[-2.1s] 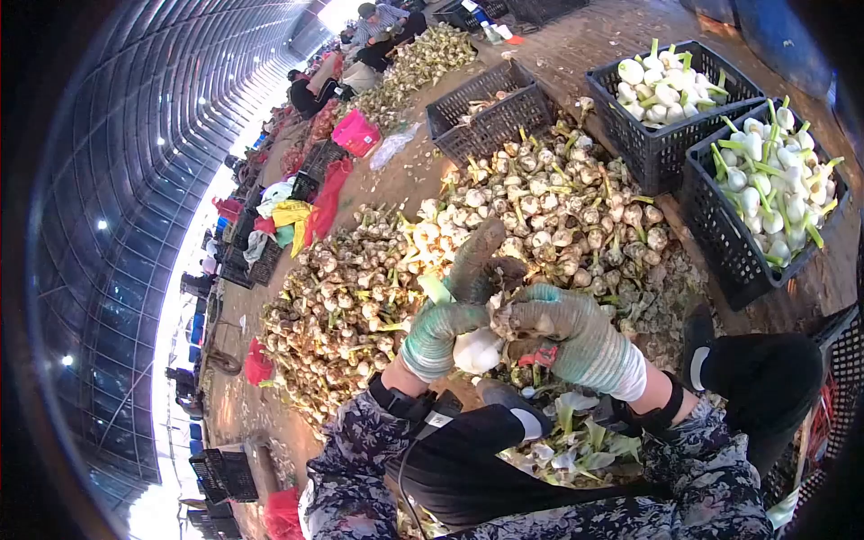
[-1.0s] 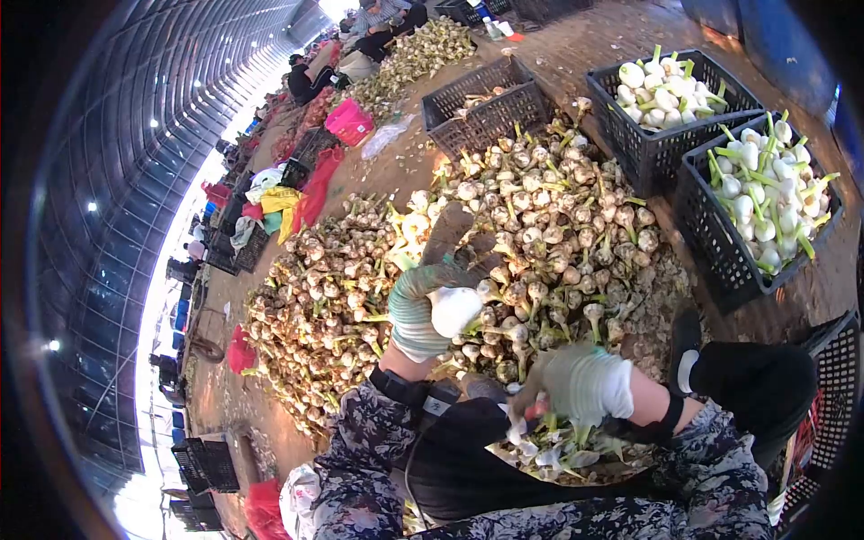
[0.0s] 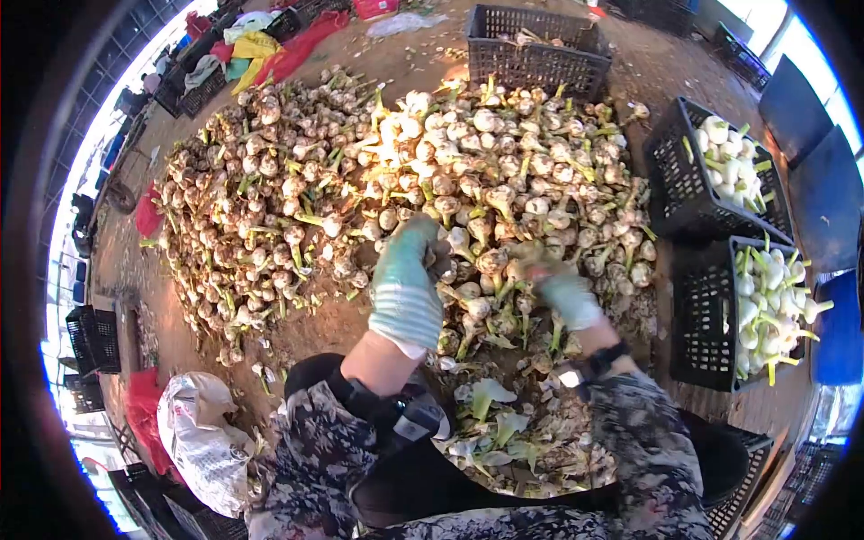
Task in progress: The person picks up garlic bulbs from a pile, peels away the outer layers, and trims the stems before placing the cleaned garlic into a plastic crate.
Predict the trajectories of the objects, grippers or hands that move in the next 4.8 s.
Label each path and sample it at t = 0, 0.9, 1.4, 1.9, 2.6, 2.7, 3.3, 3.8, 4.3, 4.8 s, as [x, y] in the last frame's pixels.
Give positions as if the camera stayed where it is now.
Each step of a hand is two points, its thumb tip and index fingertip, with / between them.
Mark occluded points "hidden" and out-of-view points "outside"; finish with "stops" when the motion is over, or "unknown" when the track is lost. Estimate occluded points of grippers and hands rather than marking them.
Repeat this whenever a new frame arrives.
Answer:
small red-handled knife: [529, 271] [510, 271] [500, 282] [518, 290] [545, 308] [533, 363] [585, 368] [578, 359] [576, 350] [574, 319]
garlic bulb with green stem: hidden [418, 226] [440, 254] [471, 267] [497, 325] [500, 337] [508, 356] [521, 358] [518, 346] [476, 331]
left hand: [428, 222]/[430, 222] [417, 229]/[422, 198] [453, 305]/[424, 205] [457, 246]/[471, 243] [502, 378]/[519, 300] [504, 371]/[521, 306] [511, 398]/[528, 303] [515, 397]/[534, 314] [502, 388]/[532, 307] [475, 285]/[504, 277]
right hand: [530, 278]/[531, 252] [492, 248]/[484, 239] [483, 275]/[494, 239] [506, 286]/[510, 259] [554, 294]/[545, 282] [554, 309]/[538, 309] [553, 372]/[555, 336] [556, 361]/[547, 340] [556, 358]/[566, 328] [555, 324]/[556, 308]

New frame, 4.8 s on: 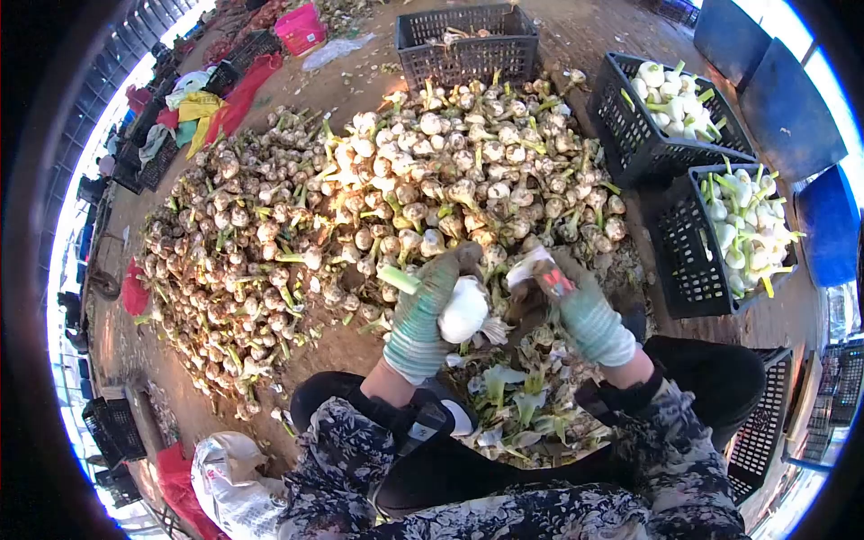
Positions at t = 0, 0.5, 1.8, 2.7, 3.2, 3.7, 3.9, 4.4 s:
small red-handled knife: [551, 277] [508, 298] [553, 274] [512, 337] [534, 330] [525, 360] [536, 291] [557, 292]
garlic bulb with green stem: [462, 308] [471, 316] [474, 323] [478, 313] [485, 326] [458, 307] [452, 308] [511, 280]
left hand: [449, 265]/[474, 254] [455, 264]/[462, 247] [449, 267]/[470, 254] [481, 298]/[481, 251] [467, 294]/[464, 243] [437, 266]/[453, 239] [434, 273]/[454, 246] [483, 279]/[472, 238]
right hand: [534, 286]/[532, 271] [497, 297]/[495, 285] [540, 278]/[534, 259] [510, 327]/[516, 304] [522, 321]/[522, 293] [514, 331]/[519, 298] [519, 309]/[520, 285] [542, 281]/[521, 261]

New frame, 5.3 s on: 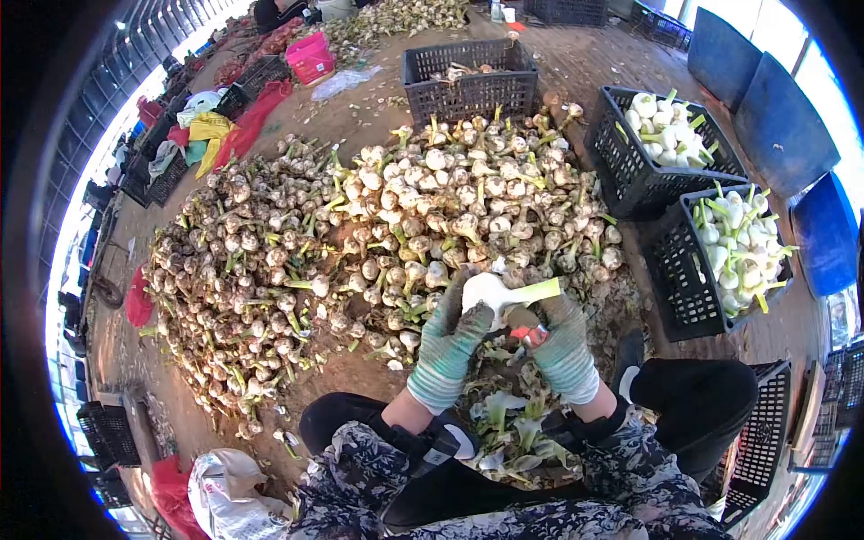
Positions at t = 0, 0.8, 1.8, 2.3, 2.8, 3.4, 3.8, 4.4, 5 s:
small red-handled knife: [525, 333] [581, 326] [543, 346] [536, 303] [578, 267] [539, 270] [546, 257] [537, 265] [531, 270]
garlic bulb with green stem: [486, 297] [506, 336] [441, 339] [478, 292] [498, 295] [491, 273] [504, 269] [488, 262] [487, 263]
left hand: [484, 307]/[474, 275] [496, 360]/[527, 312] [423, 297]/[463, 268] [446, 269]/[481, 268] [464, 250]/[491, 265] [459, 243]/[478, 254] [488, 229]/[497, 255] [468, 229]/[481, 249] [483, 237]/[495, 240]
right hand: [512, 324]/[516, 300] [555, 321]/[551, 303] [546, 345]/[537, 314] [523, 298]/[507, 272] [564, 256]/[531, 272] [534, 258]/[525, 257] [530, 266]/[526, 245] [523, 261]/[518, 253] [516, 272]/[510, 262]

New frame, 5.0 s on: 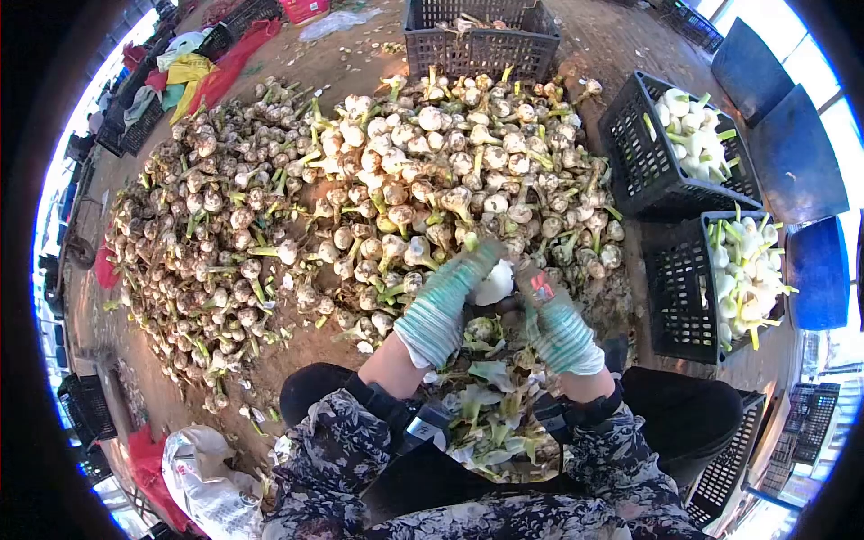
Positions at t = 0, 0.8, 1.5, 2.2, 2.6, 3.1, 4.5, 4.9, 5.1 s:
small red-handled knife: [537, 283] [481, 330] [478, 369] [493, 381] [531, 343] [493, 342] [496, 366] [456, 394] [514, 331]
garlic bulb with green stem: [491, 281] [476, 299] [472, 325] [467, 342] [461, 323] [461, 312] [420, 261] [429, 264] [479, 293]
left hand: [492, 250]/[503, 248] [484, 273]/[479, 280] [444, 278]/[462, 297] [449, 283]/[473, 304] [432, 275]/[446, 280] [476, 286]/[456, 267] [382, 216]/[421, 225] [390, 224]/[414, 233] [465, 248]/[471, 253]
right hand: [521, 287]/[513, 268] [491, 314]/[497, 293] [498, 343]/[496, 320] [490, 371]/[506, 337] [518, 338]/[526, 308] [478, 330]/[506, 307] [494, 344]/[492, 317] [457, 387]/[447, 354] [498, 331]/[508, 269]

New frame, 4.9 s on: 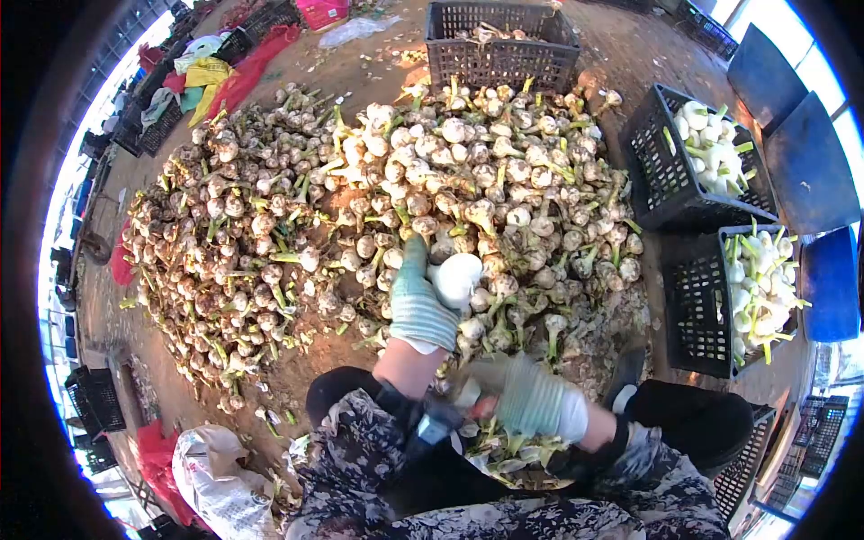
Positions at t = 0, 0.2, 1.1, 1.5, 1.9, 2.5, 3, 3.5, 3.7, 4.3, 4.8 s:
small red-handled knife: [479, 406] [537, 346] [500, 263] [523, 318] [559, 345] [533, 347] [547, 345] [591, 323] [551, 380] [595, 372] [578, 362]
garlic bulb with green stem: [456, 279] [505, 309] hidden hidden hidden hidden hidden hidden hidden hidden hidden
garlic bulb with long green stem: hidden hidden [470, 241] [475, 330] [462, 328] [480, 340] [498, 327] [493, 356] [508, 369] [522, 380] [528, 359]
left hand: [418, 240]/[442, 249] [492, 265]/[498, 270] [424, 260]/[434, 256] [456, 313]/[468, 295] [493, 361]/[449, 297] [514, 378]/[467, 310] [503, 338]/[487, 296] [510, 396]/[508, 324] [519, 414]/[516, 322] [526, 410]/[525, 341] [534, 387]/[532, 331]
right hand: [481, 400]/[471, 368] [521, 346]/[532, 285] [484, 256]/[489, 243] [510, 320]/[490, 307] [523, 347]/[520, 332] [517, 344]/[520, 312] [535, 344]/[538, 312] [584, 324]/[578, 308] [551, 371]/[558, 357] [563, 389]/[552, 363] [559, 362]/[562, 336]

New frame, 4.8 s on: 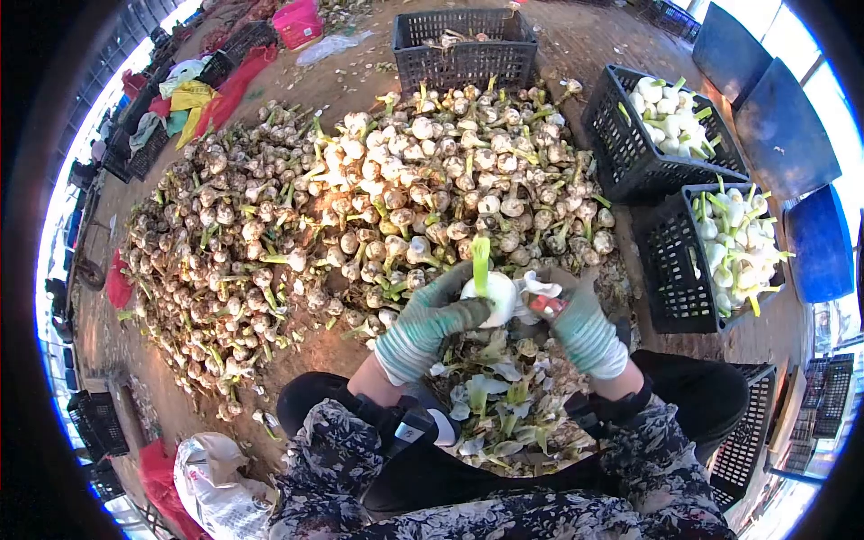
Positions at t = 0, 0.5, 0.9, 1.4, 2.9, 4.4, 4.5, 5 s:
small red-handled knife: [543, 304] [534, 311] [534, 324] [526, 322] [524, 317] [523, 325] [511, 345] [527, 337]
garlic bulb with long green stem: [489, 297] [490, 309] [487, 303] [487, 293] [456, 315] [459, 318] [463, 319] [456, 322]
left hand: [494, 318]/[492, 275] [504, 356]/[502, 272] [500, 334]/[489, 267] [495, 306]/[492, 262] [434, 261]/[462, 259] [441, 273]/[458, 262] [449, 275]/[456, 258] [434, 273]/[457, 266]
right hand: [522, 304]/[524, 282] [515, 305]/[506, 293] [524, 316]/[517, 290] [522, 299]/[516, 281] [510, 309]/[497, 292] [504, 328]/[500, 312] [495, 341]/[490, 317] [506, 336]/[507, 318]

